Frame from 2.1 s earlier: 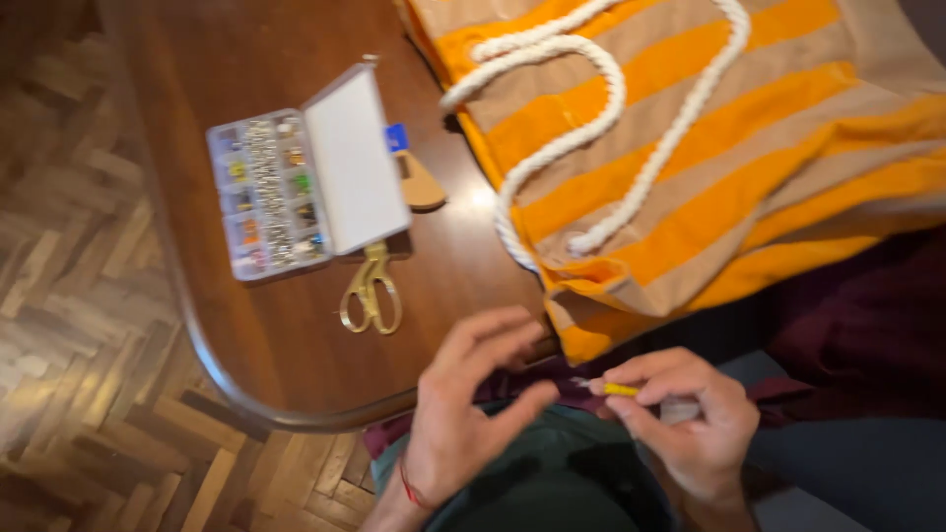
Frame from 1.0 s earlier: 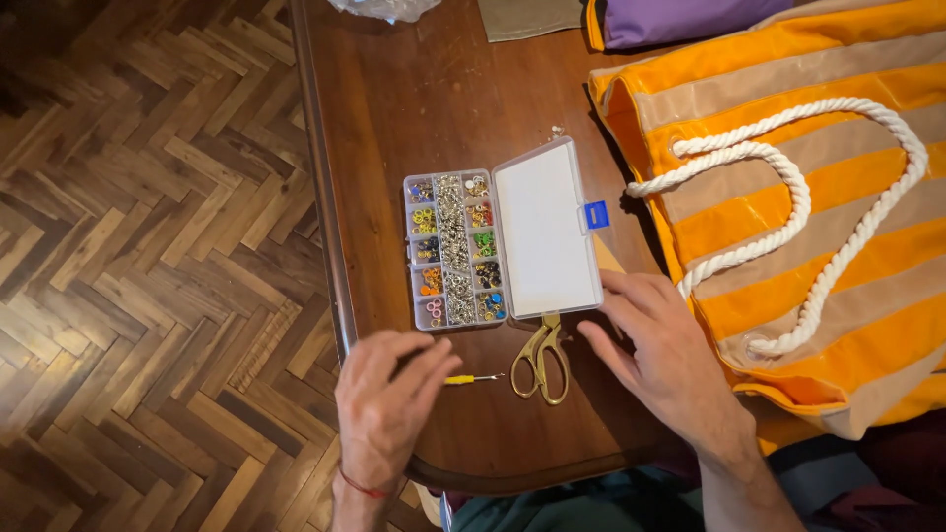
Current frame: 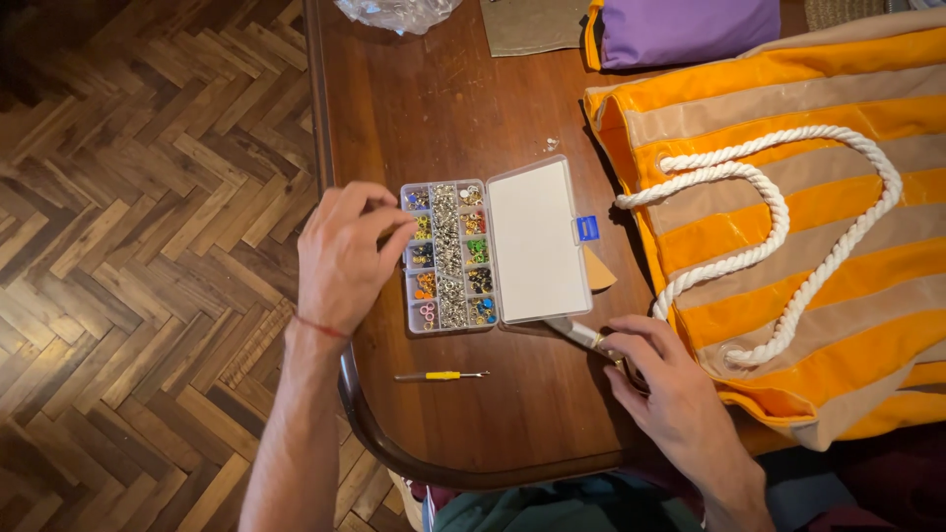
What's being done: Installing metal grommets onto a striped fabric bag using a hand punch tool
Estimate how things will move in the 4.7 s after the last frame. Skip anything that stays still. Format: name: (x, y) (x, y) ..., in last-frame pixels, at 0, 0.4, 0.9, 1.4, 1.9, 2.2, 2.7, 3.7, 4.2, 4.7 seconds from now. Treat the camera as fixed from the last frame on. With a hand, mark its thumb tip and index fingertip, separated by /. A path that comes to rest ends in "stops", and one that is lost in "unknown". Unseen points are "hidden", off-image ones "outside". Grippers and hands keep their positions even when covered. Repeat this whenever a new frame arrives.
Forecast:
clear plastic grommet box: (494, 248) (487, 249) (458, 231) (458, 221) stops
gold-handled scissors: (600, 343) (609, 362) (591, 310) (595, 303) stops
left hand: (417, 224)/(407, 227) (408, 213)/(402, 218) (373, 232)/(360, 233) (619, 401)/(626, 390) (754, 424)/(762, 424) (787, 419)/(790, 416) (786, 416)/(771, 401) (783, 406)/(774, 397) (775, 414)/(768, 397) (780, 415)/(778, 405)
right hand: (607, 372)/(605, 345) (613, 380)/(608, 340) (608, 321)/(603, 292) (770, 453)/(777, 427) (784, 447)/(837, 479) (791, 442)/(798, 434) (784, 431)/(775, 417) (771, 433)/(774, 424) (771, 436)/(772, 420) (787, 434)/(792, 438)

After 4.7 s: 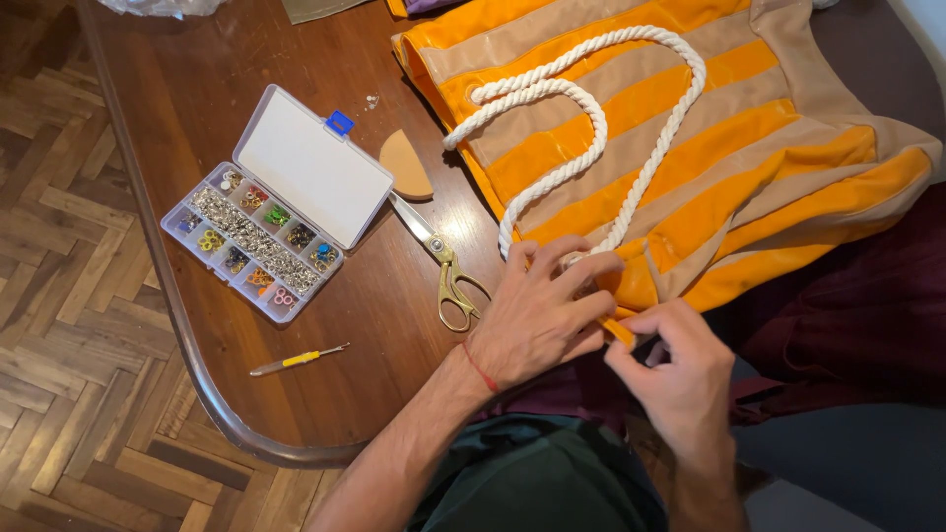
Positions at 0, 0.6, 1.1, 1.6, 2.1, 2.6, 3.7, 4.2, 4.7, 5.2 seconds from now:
orange striped fabric bag: (650, 152) (665, 154) (666, 155) (658, 152) (654, 151) (654, 149) (649, 149) (649, 148) (648, 144) (675, 148)
left hand: (606, 316)/(598, 307) (589, 330)/(585, 339) (604, 314)/(600, 317) (616, 316)/(596, 304) (613, 317)/(589, 304) (619, 324)/(604, 308) (607, 314)/(599, 306) (602, 302)/(596, 298) (588, 305)/(561, 318) (583, 304)/(583, 317)
right hand: (625, 333)/(626, 335) (582, 377)/(616, 341) (628, 342)/(624, 335) (622, 324)/(623, 322) (619, 322)/(621, 319) (616, 322)/(623, 321) (617, 314)/(616, 310) (615, 328)/(613, 305) (586, 379)/(598, 358) (609, 328)/(628, 287)

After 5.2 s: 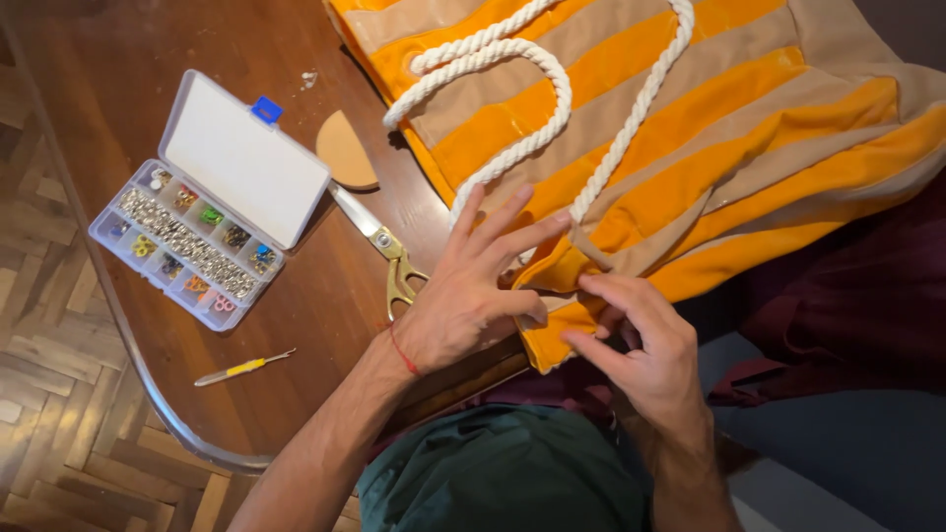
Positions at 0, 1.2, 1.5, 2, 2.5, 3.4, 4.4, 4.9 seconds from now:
orange striped fabric bag: (628, 126) (649, 121) (626, 119) (568, 106) (474, 137) (655, 124) (677, 114) (627, 100)
red-handled grommet pliers: hidden hidden hidden hidden hidden (488, 142) (475, 108) (221, 342)
left hand: (536, 304)/(534, 320) (582, 321)/(561, 305) (583, 309)/(564, 310) (570, 322)/(585, 297) (353, 384)/(347, 366) (164, 324)/(157, 282) (476, 152)/(439, 121) (150, 382)/(116, 325)
right hand: (568, 328)/(587, 284) (594, 327)/(590, 319) (599, 310)/(591, 308) (586, 311)/(603, 278) (365, 140)/(363, 116) (704, 14)/outside outside (299, 325)/(216, 182)

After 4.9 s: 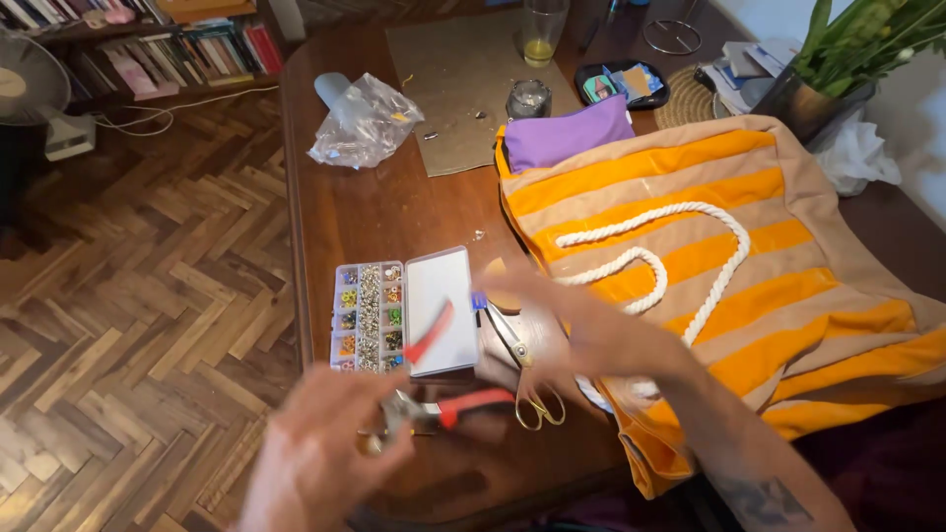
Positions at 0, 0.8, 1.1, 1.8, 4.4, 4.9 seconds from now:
red-handled grommet pliers: (426, 399) (515, 463) (504, 454) (454, 463) hidden (459, 474)
left hand: (407, 411)/(411, 365) (341, 420)/(335, 395) (345, 409)/(343, 394) (418, 458)/(443, 434) unknown
right hand: (526, 385)/(485, 291) (512, 504)/(519, 435) (508, 485)/(509, 425) (435, 481)/(406, 458) (384, 273)/(386, 274) (374, 263)/(376, 258)

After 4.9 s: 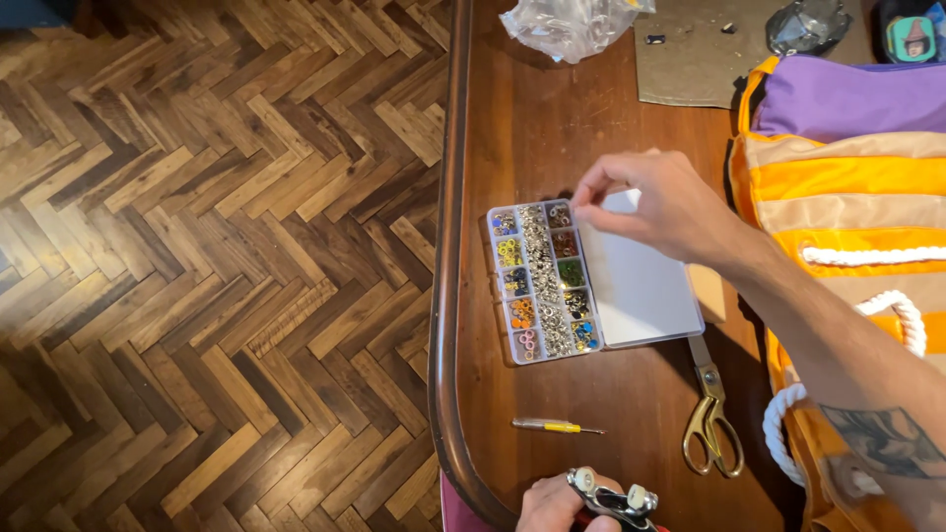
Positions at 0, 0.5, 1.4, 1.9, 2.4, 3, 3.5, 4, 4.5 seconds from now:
red-handled grommet pliers: (621, 507) (627, 515) outside outside outside outside outside stops
small metal grommet piece: (575, 211) (586, 283) (606, 411) stops
left hand: (617, 512)/(621, 503) (616, 527)/(622, 502) outside/(614, 531) outside/(613, 525) outside/(619, 531) outside/(615, 527) outside outside outside
right hand: (578, 215)/(583, 209) (603, 425)/(608, 419) (542, 253)/(543, 250) (565, 253)/(563, 259) (628, 398)/(628, 401) (626, 265)/(614, 253) (571, 209)/(564, 220) (553, 215)/(568, 218) (555, 215)/(566, 220)

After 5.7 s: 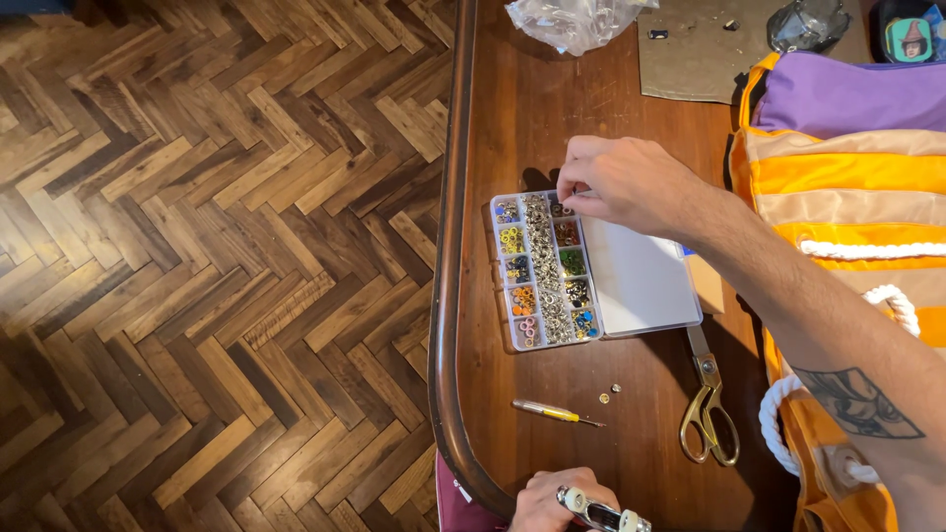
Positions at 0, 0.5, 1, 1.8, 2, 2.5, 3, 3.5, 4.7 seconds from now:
left hand: (612, 507)/(619, 520) (605, 526)/(616, 521) outside/(616, 512) outside/(617, 508) outside/(616, 508) outside/(614, 507) outside/(614, 514) outside/(614, 515) outside/(616, 512)
right hand: (570, 197)/(577, 204) (555, 207)/(568, 215) (617, 261)/(616, 261) (619, 385)/(618, 379) (614, 380)/(614, 382) (602, 380)/(615, 377) (586, 267)/(572, 262) (550, 267)/(553, 262) (619, 299)/(604, 297)

